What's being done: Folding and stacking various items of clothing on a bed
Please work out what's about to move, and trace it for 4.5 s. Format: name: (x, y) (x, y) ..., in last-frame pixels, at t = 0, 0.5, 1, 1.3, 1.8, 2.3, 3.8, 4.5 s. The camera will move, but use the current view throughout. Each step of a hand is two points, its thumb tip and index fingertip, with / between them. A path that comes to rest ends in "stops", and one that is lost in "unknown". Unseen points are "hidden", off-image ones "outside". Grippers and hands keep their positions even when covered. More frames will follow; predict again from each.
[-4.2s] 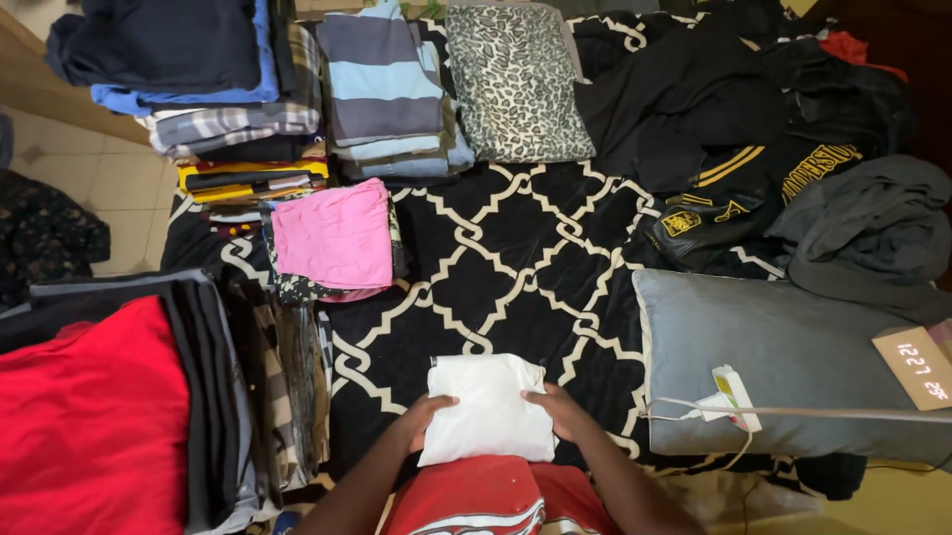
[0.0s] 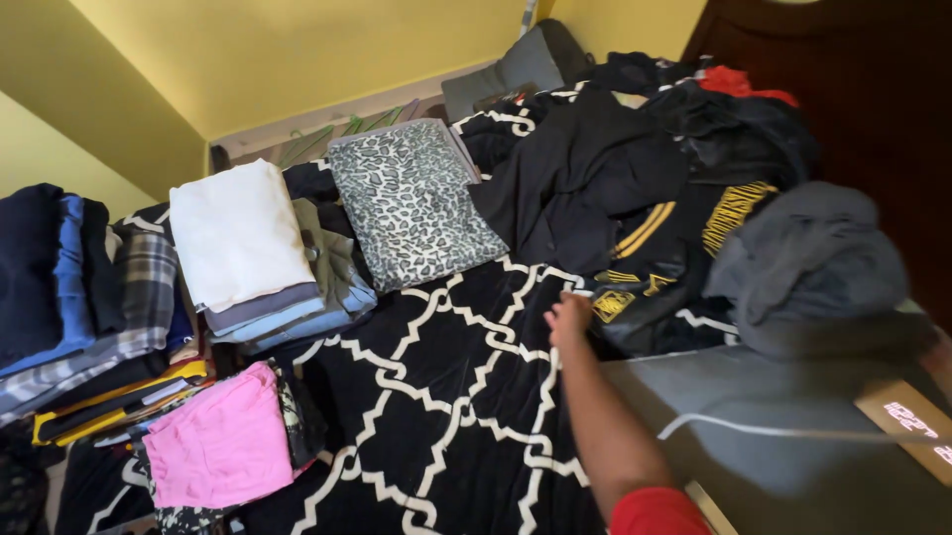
black bra: (580, 245) (580, 245) (506, 360) outside outside outside outside (417, 531)
right hand: (560, 291)/(568, 291) (585, 251)/(599, 251) (489, 412)/(505, 410) outside outside outside outside/(443, 531) outside/(461, 516)

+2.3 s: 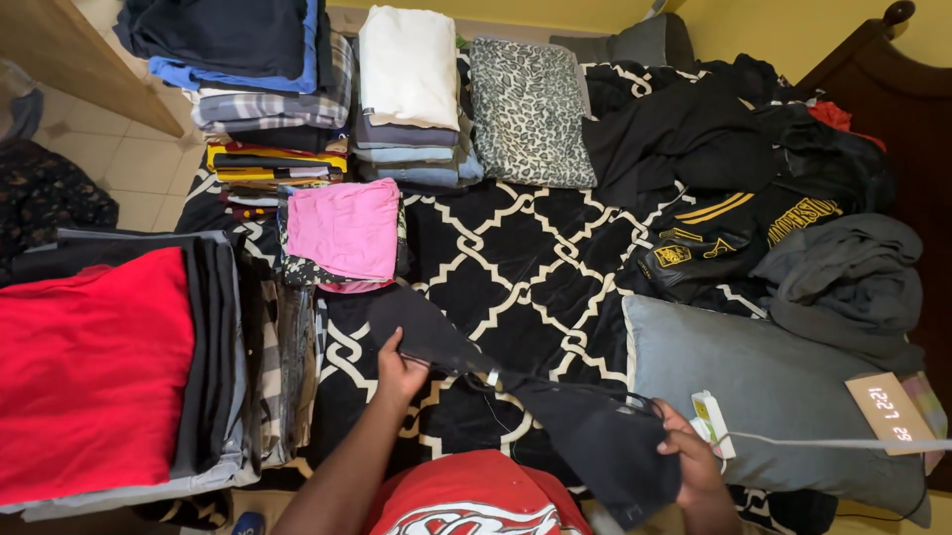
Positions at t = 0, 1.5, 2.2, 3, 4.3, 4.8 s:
black bra: (521, 394) (478, 371) (489, 351) (451, 356) (375, 274) (328, 215)
left hand: (404, 328)/(410, 321) (463, 382)/(467, 376) (444, 367)/(453, 372) (454, 353)/(456, 351) (367, 276)/(371, 261) (328, 242)/(318, 236)
right hand: (660, 447)/(643, 410) (492, 376)/(507, 360) (526, 370)/(531, 350) (502, 346)/(503, 374) (501, 395)/(496, 396) (530, 413)/(526, 410)

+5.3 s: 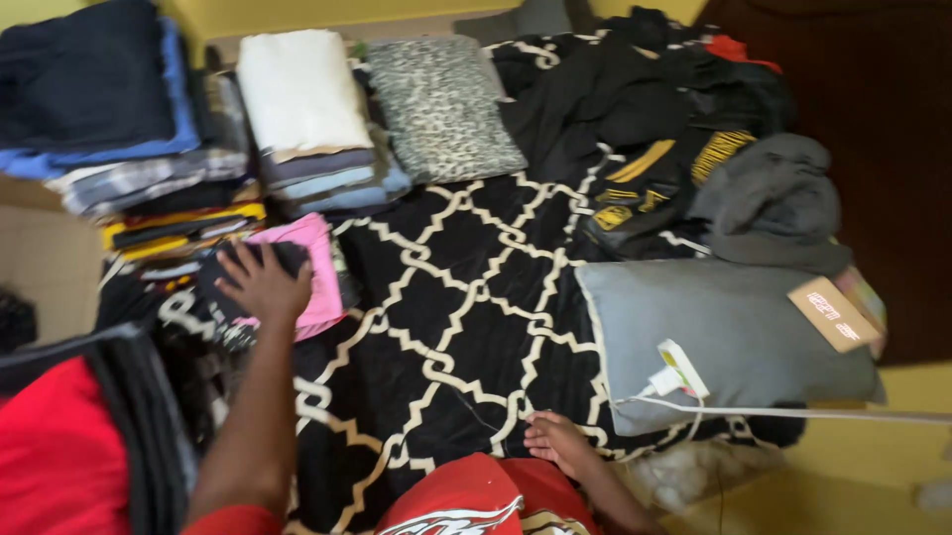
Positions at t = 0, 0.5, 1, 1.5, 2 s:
left hand: (308, 266)/(262, 242) (305, 276)/(269, 255) (372, 331)/(378, 325) (430, 436)/(438, 447) (433, 447)/(441, 450)
right hand: (532, 417)/(526, 419) (569, 448)/(564, 449) (578, 469)/(569, 471) (583, 485)/(577, 488) (596, 495)/(586, 499)

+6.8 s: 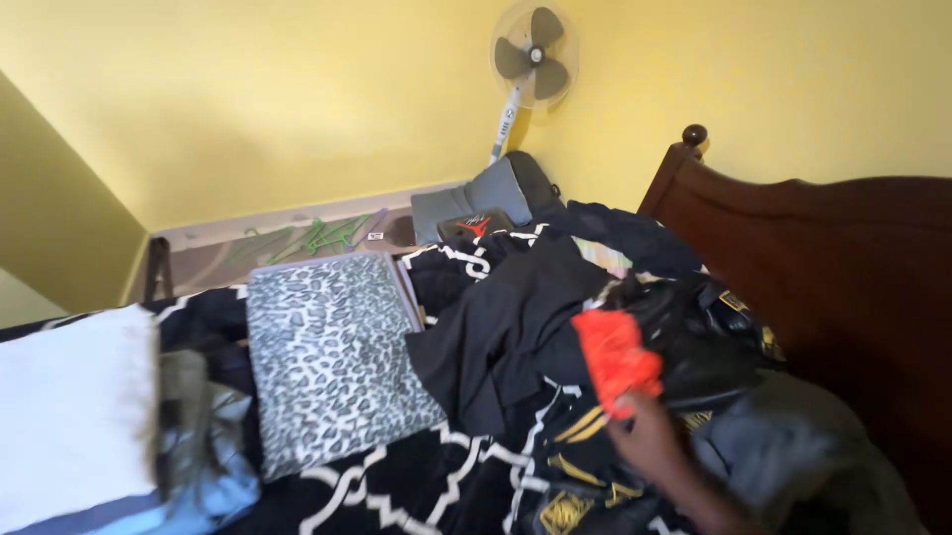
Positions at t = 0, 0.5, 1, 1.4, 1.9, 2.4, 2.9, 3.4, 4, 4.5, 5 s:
orange lace bra: (617, 357) outside outside outside outside outside outside hidden hidden hidden hidden
black satin garment with purple flowers: (687, 342) outside hidden hidden hidden hidden hidden hidden hidden hidden hidden

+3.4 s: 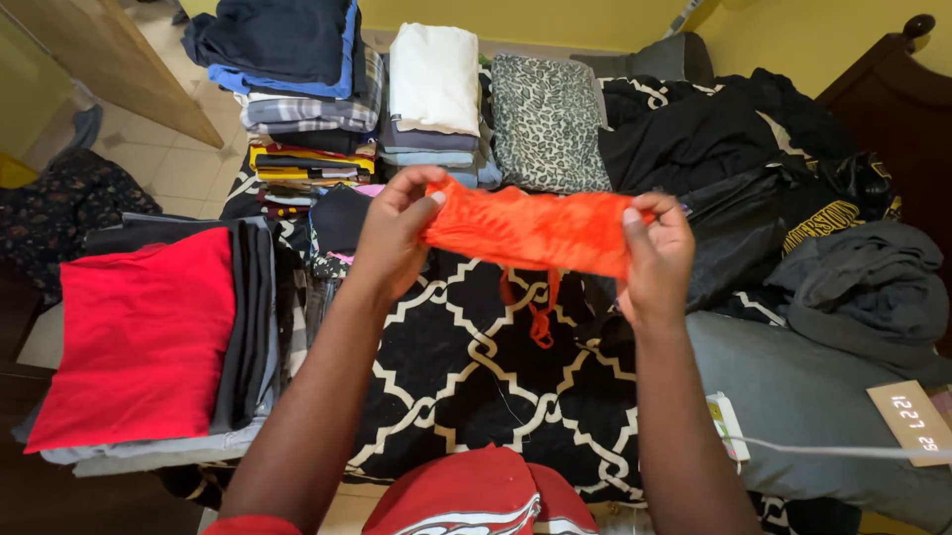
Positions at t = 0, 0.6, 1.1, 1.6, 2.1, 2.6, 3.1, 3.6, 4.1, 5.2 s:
orange lace bra: (528, 230) (524, 298) (528, 297) (536, 327) (537, 401) (521, 387) (518, 386) (517, 385) (540, 380) (603, 334)
left hand: (444, 203)/(441, 180) (451, 259)/(451, 232) (407, 270)/(419, 259) (549, 381)/(582, 394) (472, 361)/(488, 332) (505, 348)/(511, 351) (511, 325)/(509, 345) (503, 325)/(507, 337) (527, 368)/(531, 354) (409, 419)/(380, 408)
right hand: (633, 214)/(643, 208) (666, 231)/(670, 229) (684, 232)/(692, 231) (562, 296)/(530, 292) (544, 380)/(536, 371) (570, 387)/(566, 389) (515, 376)/(540, 355) (514, 369)/(514, 364) (616, 306)/(605, 299) outside/(951, 223)

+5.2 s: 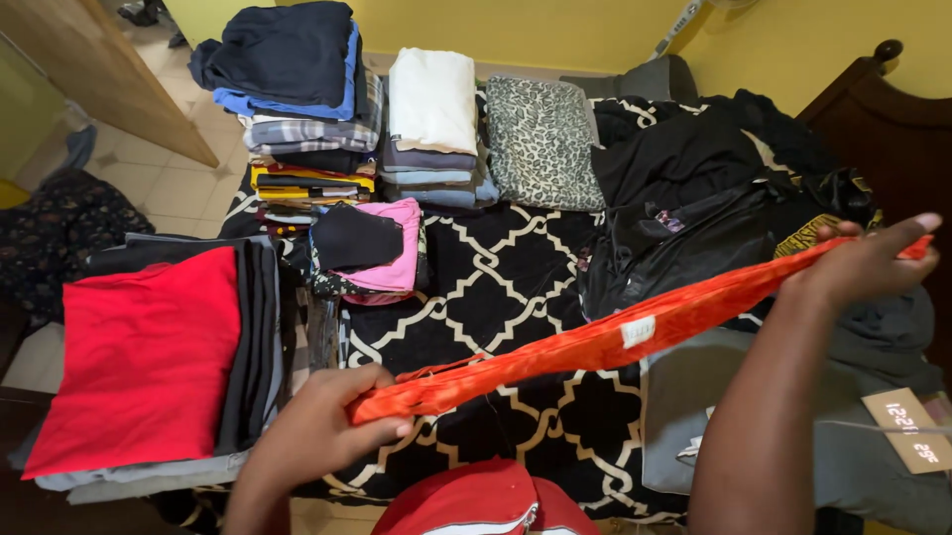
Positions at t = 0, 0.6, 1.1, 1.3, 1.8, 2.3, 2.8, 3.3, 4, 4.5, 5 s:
orange lace bra: (602, 339) (505, 387) (499, 415) (479, 444) (534, 327) (499, 337) (488, 343) (489, 345) (489, 346) (492, 347) (501, 362)
left hand: (413, 426)/(383, 415) outside/(150, 513) outside/(27, 472) (341, 350)/(353, 347) (394, 323)/(402, 299) (489, 378)/(498, 361) (490, 373)/(509, 362) (488, 379)/(504, 364) (492, 386)/(499, 368) (495, 398)/(504, 393) (498, 409)/(506, 404)
right hand: (933, 229)/(927, 227) (901, 243)/(879, 243) (835, 201)/(804, 234) (662, 221)/(664, 249) (639, 278)/(655, 259) (562, 345)/(554, 337) (537, 367)/(530, 361) (519, 383)/(520, 370) (506, 392)/(505, 379) (497, 415)/(509, 404) (494, 462)/(515, 453)

